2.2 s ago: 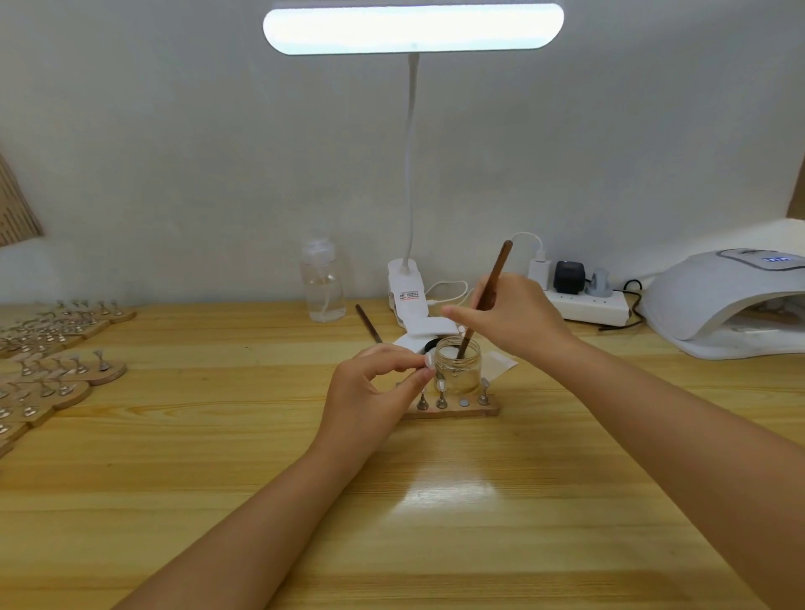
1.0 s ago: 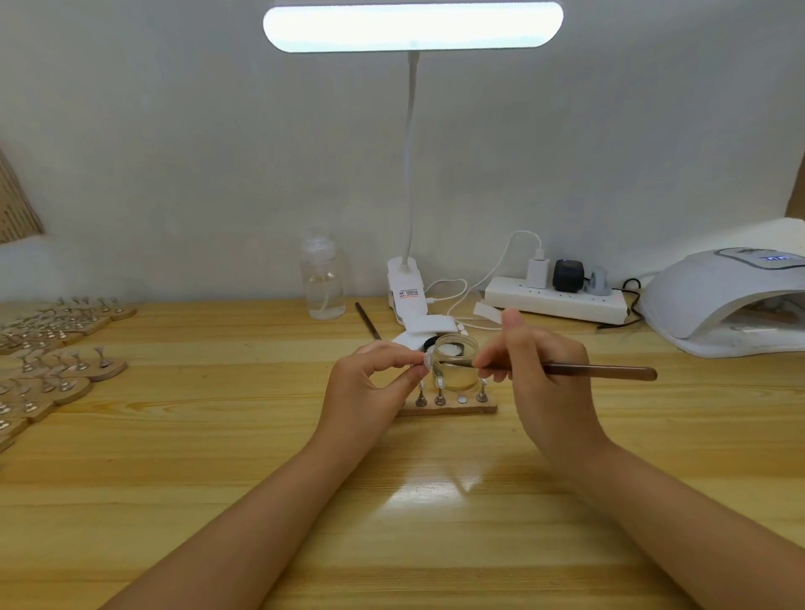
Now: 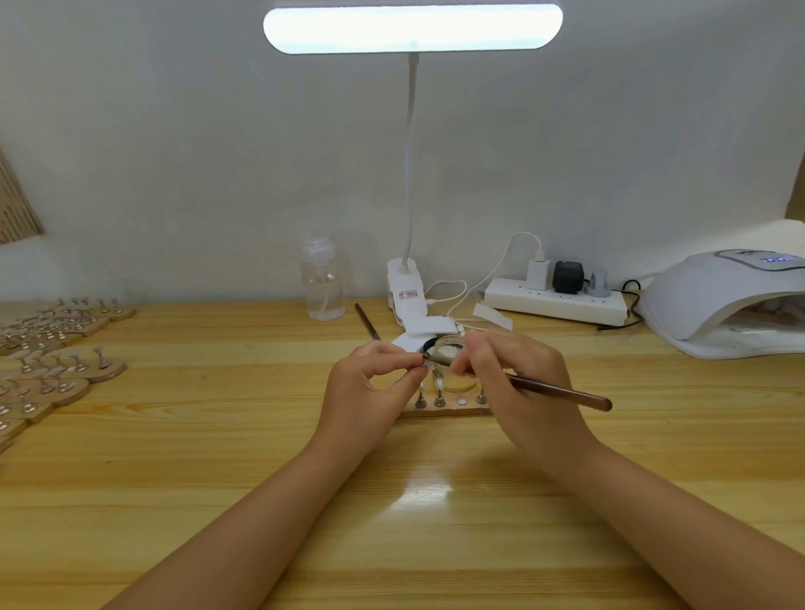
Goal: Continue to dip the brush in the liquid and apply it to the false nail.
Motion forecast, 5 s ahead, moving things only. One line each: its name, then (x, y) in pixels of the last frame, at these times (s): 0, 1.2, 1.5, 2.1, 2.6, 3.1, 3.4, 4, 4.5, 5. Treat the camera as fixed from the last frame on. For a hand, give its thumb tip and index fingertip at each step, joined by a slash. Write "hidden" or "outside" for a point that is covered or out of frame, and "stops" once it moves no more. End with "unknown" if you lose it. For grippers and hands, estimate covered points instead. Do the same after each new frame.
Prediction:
brown-handled nail brush: (518, 381) (536, 384) (532, 384) (533, 385) (528, 392) (521, 393) (521, 393) (528, 388) (523, 386) (531, 386)
left hand: (427, 368)/(435, 356) (427, 370)/(438, 355) (427, 368)/(437, 355) (425, 367)/(431, 353) (424, 368)/(434, 358) (426, 371)/(425, 367) stops

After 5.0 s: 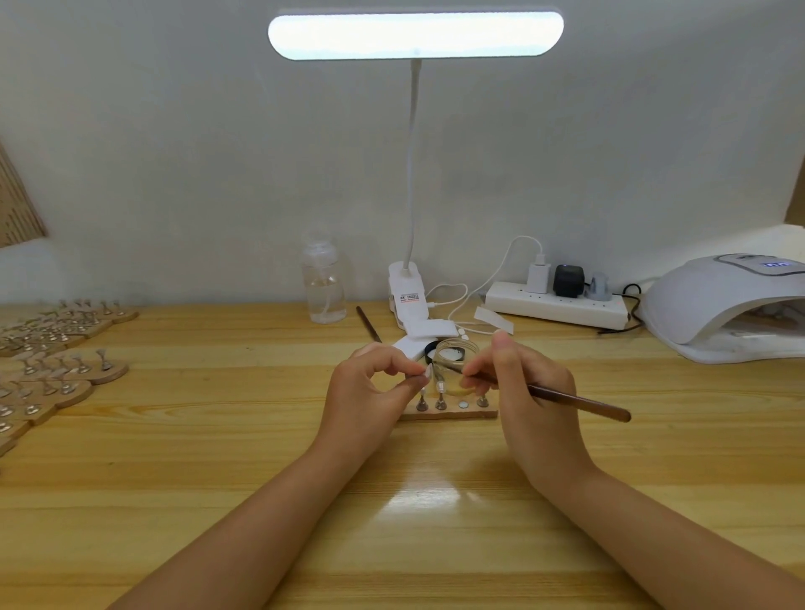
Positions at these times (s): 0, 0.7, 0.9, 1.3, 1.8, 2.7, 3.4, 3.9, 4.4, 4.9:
left hand: (426, 378)/(426, 374) (427, 379)/(427, 375) (427, 379)/(428, 373) (429, 380)/(430, 374) (430, 372)/(438, 361) (433, 379)/(434, 375) (431, 377)/(437, 367) stops
right hand: (491, 327)/(460, 377) (490, 335)/(455, 377) (494, 337)/(458, 378) (488, 338)/(454, 386) (494, 337)/(457, 371) (493, 331)/(458, 368) (487, 337)/(453, 385) (479, 338)/(452, 381) (474, 332)/(453, 378) (479, 327)/(459, 380)

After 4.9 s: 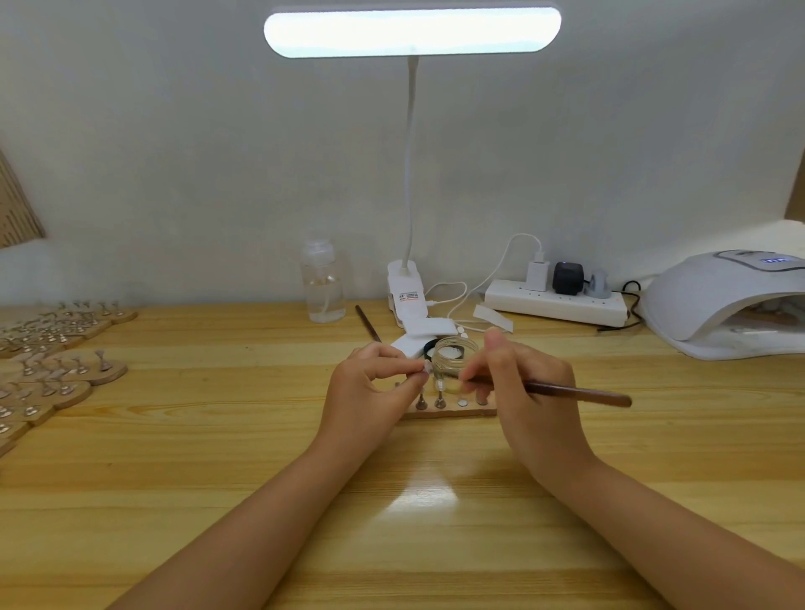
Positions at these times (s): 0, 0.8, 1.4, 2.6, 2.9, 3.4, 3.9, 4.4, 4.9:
left hand: (431, 373)/(437, 360) (431, 375)/(436, 361) (432, 374)/(437, 360) (433, 375)/(437, 364) (432, 374)/(436, 365) (432, 374)/(432, 371) (427, 377)/(420, 376) stops
right hand: (477, 325)/(457, 378) (473, 327)/(456, 385) (481, 324)/(454, 381) (502, 325)/(460, 365) (504, 325)/(459, 362) (499, 326)/(462, 378) (476, 333)/(446, 383) (481, 329)/(450, 374) (484, 330)/(452, 382)

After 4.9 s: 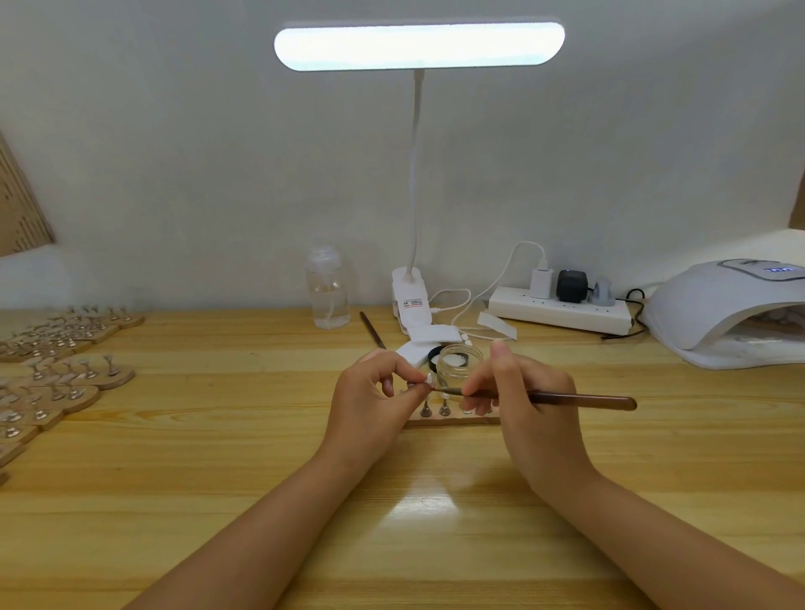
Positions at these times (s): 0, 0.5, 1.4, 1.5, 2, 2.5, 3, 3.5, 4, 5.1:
brown-handled nail brush: (535, 396) (529, 394) (533, 393) (538, 394) (541, 397) (542, 386) (498, 394) (519, 392) (510, 402) (523, 396)
false nail on metal peg: (429, 380) (428, 379) (429, 377) (430, 376) (430, 375) (432, 372) (444, 381) (470, 388) (467, 402) (462, 402)
left hand: (431, 386)/(427, 385) (431, 382)/(424, 385) (438, 379)/(429, 381) (437, 381)/(431, 380) (432, 381)/(436, 377) (441, 383)/(444, 372) (455, 393)/(457, 378) (450, 424)/(438, 365) (442, 422)/(442, 370) (439, 417)/(434, 374)
right hand: (489, 339)/(458, 391) (494, 340)/(456, 385) (496, 339)/(457, 387) (493, 329)/(459, 379) (488, 330)/(462, 384) (508, 328)/(471, 342) (436, 389)/(444, 373) (462, 394)/(470, 377) (462, 407)/(465, 389) (470, 400)/(484, 394)

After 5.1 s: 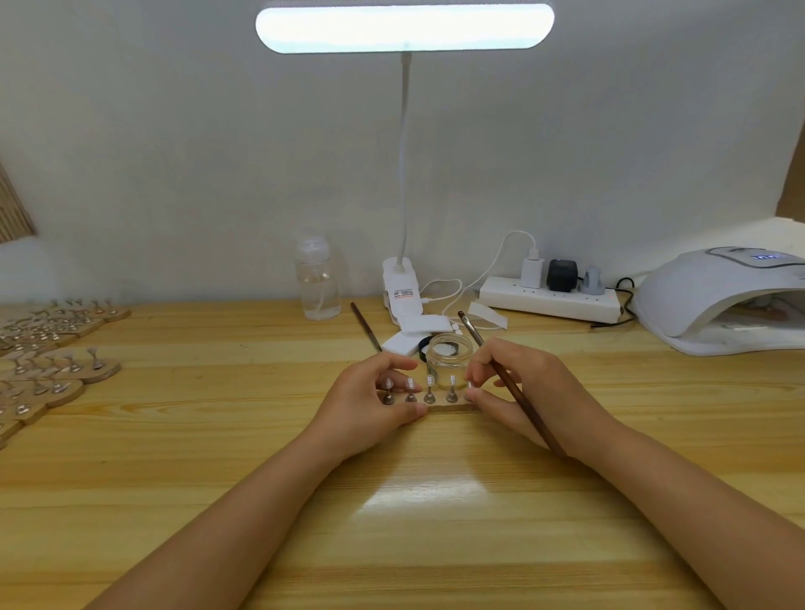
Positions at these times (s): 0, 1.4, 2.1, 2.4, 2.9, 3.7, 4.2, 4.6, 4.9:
brown-handled nail brush: (511, 384) (549, 291) (468, 306) (495, 290) (543, 278) (529, 382) (518, 378) (530, 375) (525, 378)
false nail on metal peg: (472, 389) (417, 357) stops
left hand: (429, 406)/(423, 363) (419, 367)/(425, 363) stops
right hand: (459, 389)/(472, 381) (526, 238)/(468, 280) (419, 304)/(452, 321) (455, 269)/(479, 298) (511, 240)/(518, 283) (481, 329)/(453, 373) (478, 328)/(451, 372) (480, 323)/(451, 370) (479, 321)/(449, 363)

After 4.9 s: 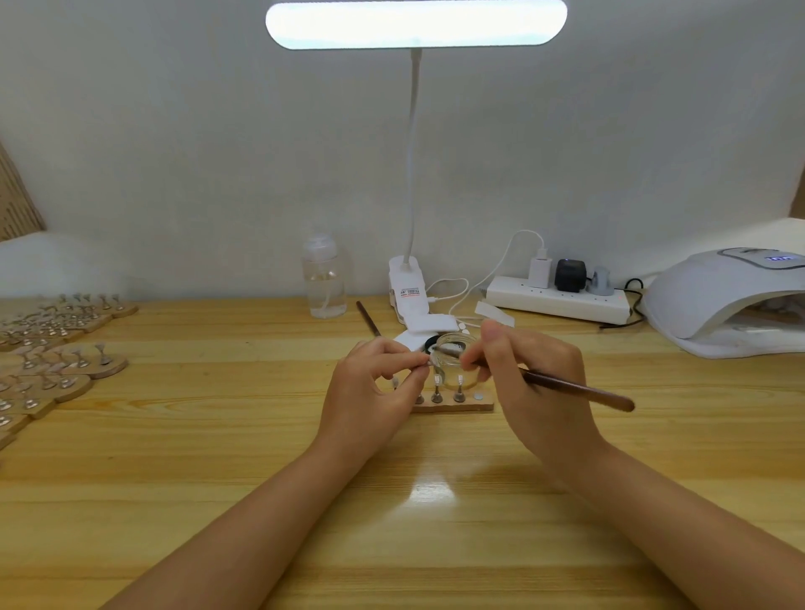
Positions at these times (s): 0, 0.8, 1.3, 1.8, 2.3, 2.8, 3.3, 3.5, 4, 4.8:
right hand: (490, 320)/(458, 362) (488, 324)/(463, 368) (485, 324)/(468, 374) (480, 323)/(463, 379) (474, 327)/(458, 377) (495, 325)/(465, 357) (475, 336)/(454, 381) (485, 330)/(455, 373) (479, 323)/(460, 366) (499, 323)/(462, 365)

